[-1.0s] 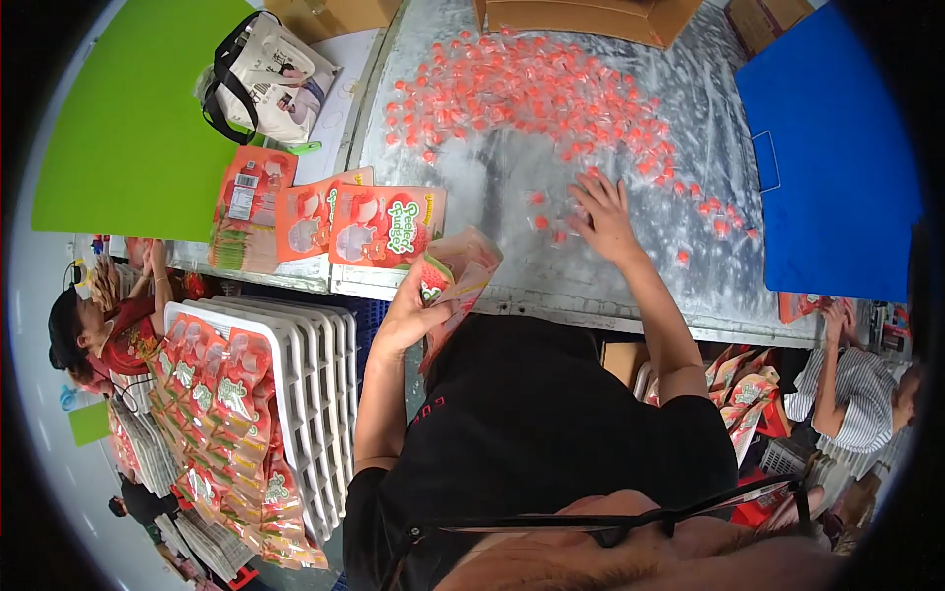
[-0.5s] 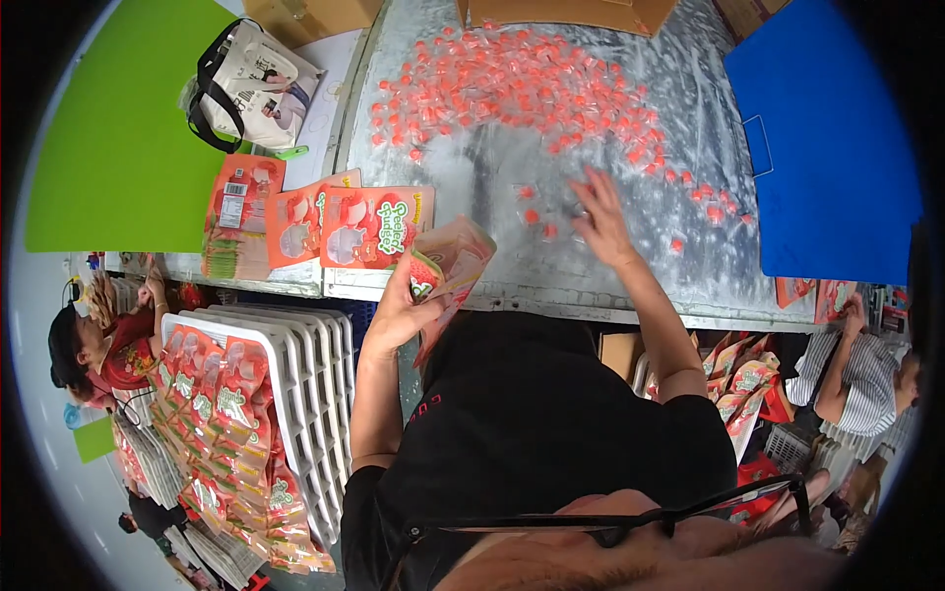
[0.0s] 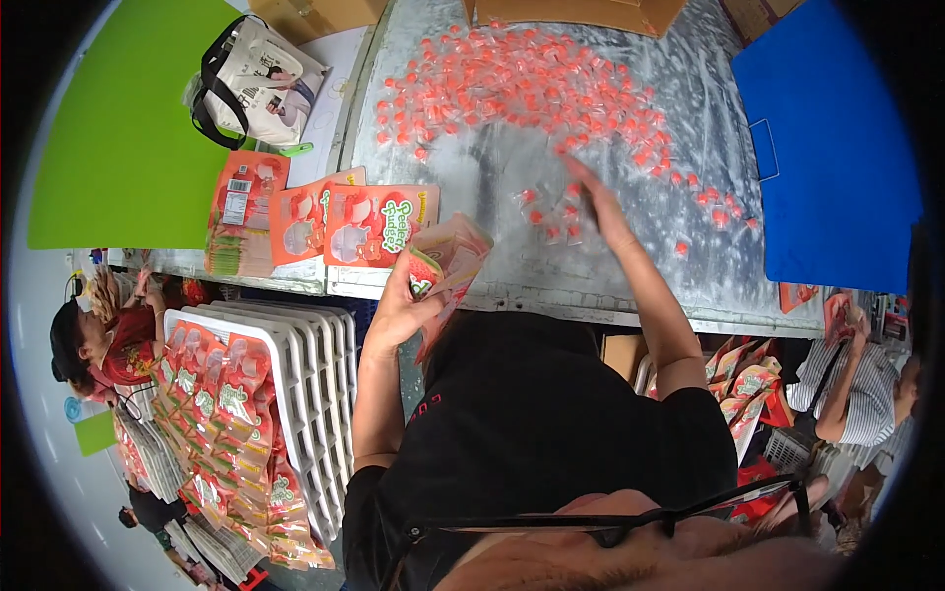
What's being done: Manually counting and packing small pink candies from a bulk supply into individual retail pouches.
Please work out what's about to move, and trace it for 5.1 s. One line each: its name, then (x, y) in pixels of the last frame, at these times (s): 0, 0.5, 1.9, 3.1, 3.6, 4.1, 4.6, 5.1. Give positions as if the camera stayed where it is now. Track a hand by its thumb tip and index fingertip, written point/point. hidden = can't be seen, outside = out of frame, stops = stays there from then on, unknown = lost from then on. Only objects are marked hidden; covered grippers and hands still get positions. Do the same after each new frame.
red printed candy pouch: (446, 267) (463, 254) (455, 234) (459, 240) (490, 238) (494, 236) (452, 234) (447, 238)
handful of pink wrapped candies: (554, 216) (540, 235) hidden hidden hidden hidden hidden hidden
handful of pink wrapped candies: hidden hidden (552, 184) (531, 220) (541, 188) (520, 207) hidden hidden
left hand: (438, 300)/(430, 234) (458, 292)/(448, 230) (465, 264)/(428, 209) (467, 271)/(436, 214) (493, 269)/(473, 213) (500, 265)/(474, 209) (464, 260)/(428, 212) (458, 268)/(425, 215)
right hand: (571, 196)/(560, 165) (535, 241)/(532, 214) (565, 179)/(559, 157) (531, 231)/(524, 213) (559, 176)/(547, 178) (521, 214)/(516, 186) (551, 145)/(567, 117) (615, 170)/(598, 153)

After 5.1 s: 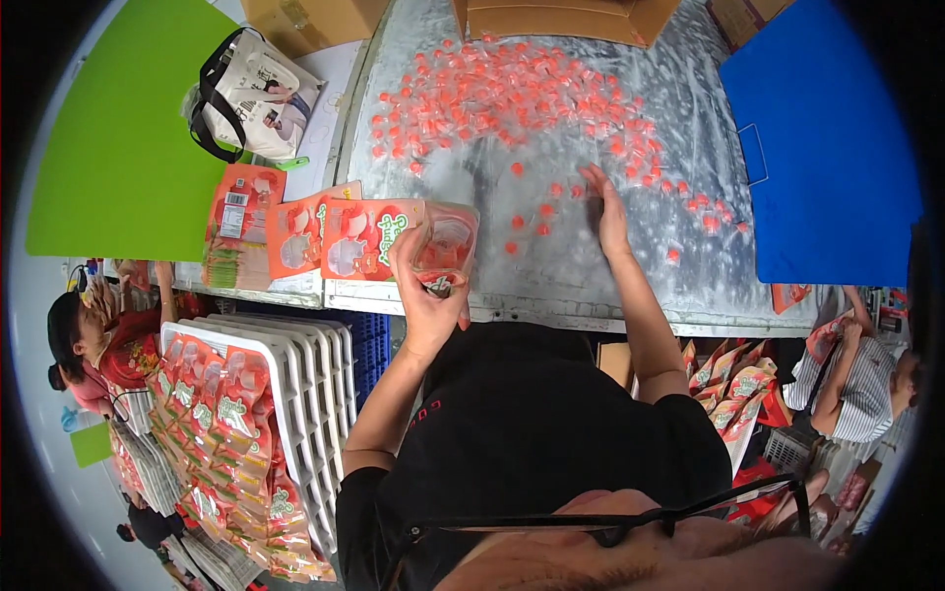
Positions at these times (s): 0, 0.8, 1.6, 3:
red printed candy pouch: (444, 250) (432, 251) (479, 253) (480, 273)
handful of pink wrapped candies: (540, 216) (529, 233) (523, 233) hidden
left hand: (455, 280)/(422, 228) (445, 281)/(409, 231) (494, 275)/(449, 227) (495, 309)/(490, 245)
right hand: (608, 180)/(591, 165) (531, 227)/(523, 202) (506, 238)/(503, 203) (514, 303)/(504, 295)

